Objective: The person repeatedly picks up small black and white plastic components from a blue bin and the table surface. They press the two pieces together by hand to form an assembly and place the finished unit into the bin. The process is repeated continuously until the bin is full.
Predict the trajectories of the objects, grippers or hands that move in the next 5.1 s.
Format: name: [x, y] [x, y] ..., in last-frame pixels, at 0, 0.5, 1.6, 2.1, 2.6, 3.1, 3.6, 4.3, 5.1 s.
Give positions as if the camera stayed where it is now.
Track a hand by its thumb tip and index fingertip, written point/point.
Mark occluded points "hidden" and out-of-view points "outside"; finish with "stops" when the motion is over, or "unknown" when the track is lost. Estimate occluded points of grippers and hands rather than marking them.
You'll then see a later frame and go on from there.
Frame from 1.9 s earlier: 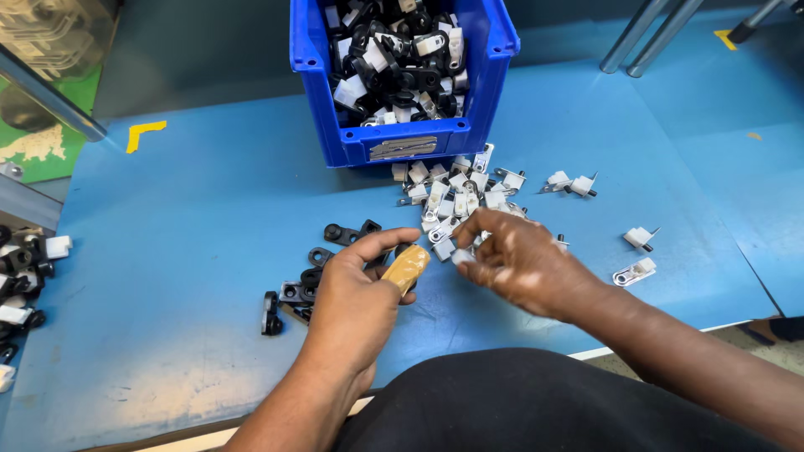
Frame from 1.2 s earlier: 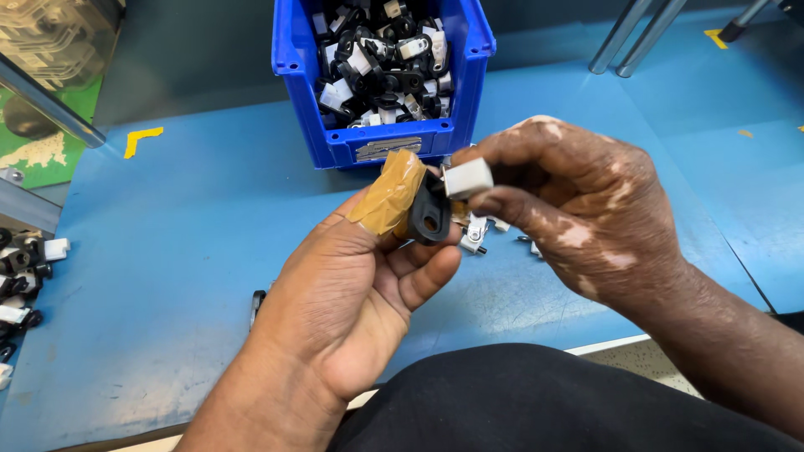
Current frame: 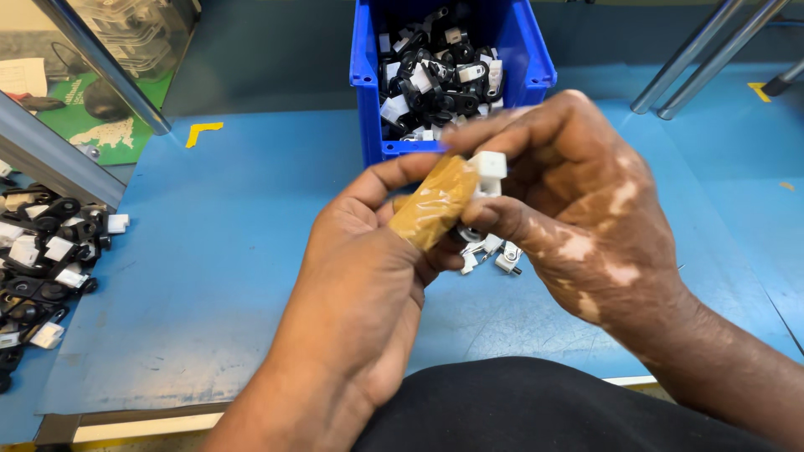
black oval rubber piece: [467, 226] [466, 156] [643, 134] [557, 295] hidden hidden hidden hidden hidden
white switch with metal tab: [487, 175] [519, 128] [636, 175] [578, 287] hidden hidden hidden hidden hidden
black oval rubber piece: hidden hidden hidden hidden hidden [422, 253] [487, 199] [490, 163] [475, 176]
white switch with metal tab: [469, 259] [469, 259] [469, 259] [469, 259] [469, 259] [474, 227] [519, 187] [511, 152] [484, 117]
left hand: [461, 183]/[455, 140] [427, 142]/[433, 136] [594, 158]/[588, 113] [529, 262]/[528, 240] [413, 223]/[399, 207] [396, 238]/[418, 234] [468, 189]/[488, 186] [463, 164]/[480, 140] [456, 143]/[457, 108]
right hand: [483, 212]/[501, 164] [488, 142]/[518, 98] [614, 214]/[657, 142] [582, 333]/[587, 285] [489, 268]/[473, 236] [479, 232]/[467, 225] [523, 200]/[517, 164] [519, 186]/[532, 125] [475, 140]/[467, 105]

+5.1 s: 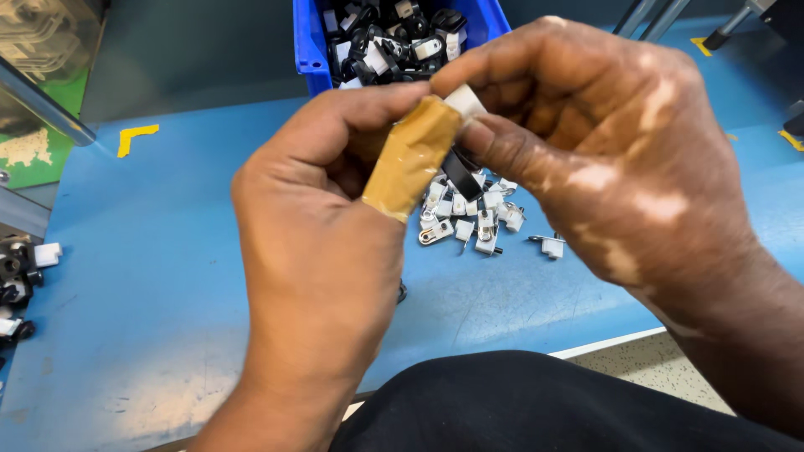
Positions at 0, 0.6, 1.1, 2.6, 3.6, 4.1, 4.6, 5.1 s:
black oval rubber piece: [461, 175] [479, 186] [487, 144] [733, 117] hidden hidden hidden hidden
white switch with metal tab: [464, 104] [503, 121] [541, 107] [730, 153] hidden hidden hidden hidden
black oval rubber piece: hidden hidden hidden hidden [350, 243] [392, 220] [413, 199] [440, 209]
white switch with metal tab: [550, 247] [550, 247] [550, 247] [550, 247] [550, 247] [524, 287] [531, 333] [543, 151]
left hand: [435, 139]/[432, 96] [449, 157]/[434, 121] [447, 166]/[439, 130] [664, 175]/[627, 118] [350, 246]/[341, 225] [371, 249]/[367, 218] [428, 216]/[424, 190] [445, 184]/[451, 166]
right hand: [458, 134]/[444, 93] [499, 173]/[525, 107] [524, 134]/[555, 88] [725, 204]/[780, 96] [536, 137]/[552, 99] [526, 295]/[504, 295] [585, 361]/[565, 355] [570, 204]/[563, 166]

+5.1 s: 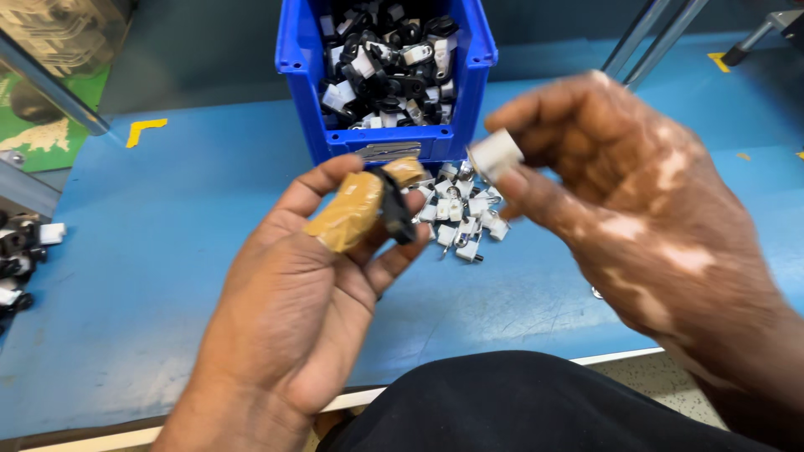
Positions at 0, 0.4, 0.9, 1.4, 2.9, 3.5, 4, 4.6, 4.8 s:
black oval rubber piece: [393, 207] [348, 198] [290, 110] [388, 173] [320, 106] [315, 161] [364, 112] [473, 113] [511, 113]
white switch with metal tab: [495, 154] [396, 165] [374, 122] [420, 134] [387, 91] [391, 107] [440, 66] [503, 108] [517, 133]
left hand: [354, 176]/[369, 160] [312, 200]/[350, 191] [282, 202]/[293, 121] [363, 162]/[362, 109] [325, 131]/[300, 41] [310, 48]/[310, 7] [323, 131]/[316, 80] [460, 102]/[434, 51] [501, 84]/[489, 25]
right hand: [483, 203]/[486, 166] [383, 195]/[376, 147] [319, 156]/[326, 123] [391, 148]/[394, 123] [332, 105]/[336, 78] [334, 129]/[369, 75] [358, 99]/[408, 55] [506, 139]/[519, 92] [529, 178]/[557, 107]

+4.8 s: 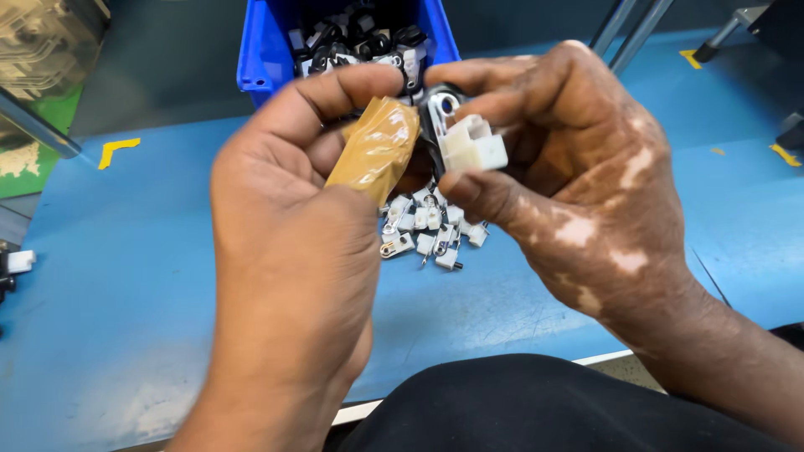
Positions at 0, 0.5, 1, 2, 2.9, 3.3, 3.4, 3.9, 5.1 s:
black oval rubber piece: [435, 128] [427, 145] hidden hidden hidden hidden hidden hidden hidden
white switch with metal tab: [470, 142] [442, 185] hidden hidden hidden hidden hidden hidden hidden
black oval rubber piece: hidden hidden hidden [342, 198] [352, 207] [331, 214] [321, 202] [308, 203] [313, 127]
white switch with metal tab: hidden hidden [574, 288] [295, 212] [257, 166] [221, 179] [195, 169] [198, 151] [235, 138]
left hand: [422, 99]/[409, 38] [374, 240]/[367, 161] [329, 267]/[330, 243] [326, 209]/[357, 214] [318, 196]/[316, 137] [314, 174]/[325, 130] [297, 190]/[310, 124] [308, 172]/[311, 132] [280, 163]/[265, 113]
right hand: [454, 195]/[485, 120] [378, 251]/[423, 175] [560, 200]/[584, 178] [370, 223]/[358, 189] [351, 186]/[362, 131] [344, 200]/[363, 143] [343, 188]/[369, 130] [313, 175]/[361, 109] [319, 164]/[342, 121]

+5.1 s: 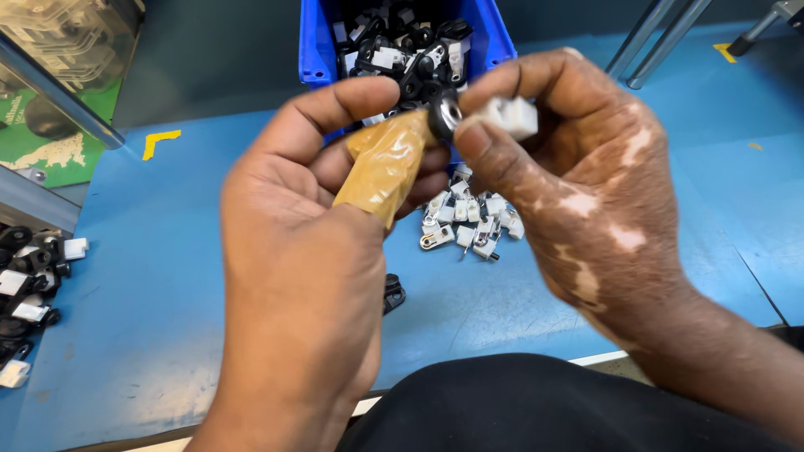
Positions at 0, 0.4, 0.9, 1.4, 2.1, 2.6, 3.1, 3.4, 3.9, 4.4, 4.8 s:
black oval rubber piece: [443, 116] [504, 112] [435, 232] hidden hidden hidden hidden hidden hidden hidden hidden
white switch with metal tab: [505, 118] [518, 169] [452, 238] hidden hidden hidden hidden hidden hidden hidden hidden
black oval rubber piece: hidden hidden hidden [392, 294] [412, 251] [447, 243] [418, 181] [426, 194] [435, 200] [435, 202] [406, 153]
white switch with metal tab: hidden hidden hidden [593, 239] [483, 352] [467, 206] [469, 191] [458, 196] [438, 152] [445, 144] [432, 135]
left hand: [411, 149]/[390, 102] [476, 149]/[459, 102] [406, 208]/[410, 193] [374, 314]/[385, 287] [392, 259]/[409, 226] [403, 240]/[435, 229] [400, 205]/[437, 196] [397, 216]/[438, 208] [409, 201]/[407, 138] [412, 192]/[425, 127] [387, 152]/[393, 99]
right hand: [456, 150]/[468, 110] [480, 216]/[525, 137] [449, 279]/[453, 217] [577, 238]/[601, 210] [498, 362]/[475, 327] [479, 230]/[474, 198] [477, 207]/[473, 168] [467, 216]/[463, 179] [443, 173]/[441, 141] [448, 162]/[448, 139] [419, 158]/[438, 89]

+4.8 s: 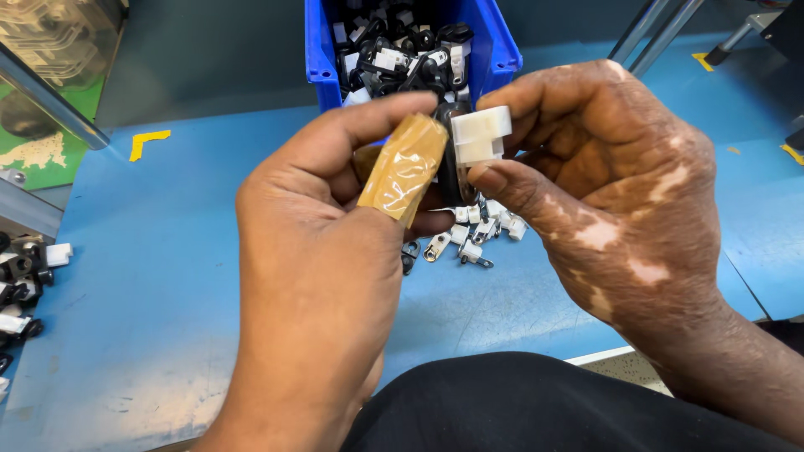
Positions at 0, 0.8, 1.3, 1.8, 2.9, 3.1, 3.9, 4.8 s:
black oval rubber piece: [450, 153] [463, 144] [456, 190] [457, 143] [619, 121] [650, 103] hidden hidden
white switch with metal tab: [480, 136] [479, 87] [479, 119] [518, 117] [609, 169] [652, 147] hidden hidden
black oval rubber piece: hidden hidden hidden hidden hidden hidden [414, 223] [434, 186]
white switch with metal tab: [515, 227] [515, 227] [515, 227] [515, 227] [515, 227] [515, 227] [525, 225] [476, 182]
left hand: [429, 152]/[431, 99] [435, 161]/[433, 76] [438, 143]/[432, 90] [411, 186]/[397, 136] [565, 147]/[557, 92] [588, 165]/[566, 104] [391, 257]/[400, 214] [413, 206]/[447, 195]
right hand: [469, 158]/[488, 89] [484, 109]/[463, 74] [477, 157]/[511, 93] [481, 155]/[496, 120] [582, 211]/[638, 134] [638, 204]/[700, 129] [514, 236]/[524, 218] [487, 204]/[484, 168]

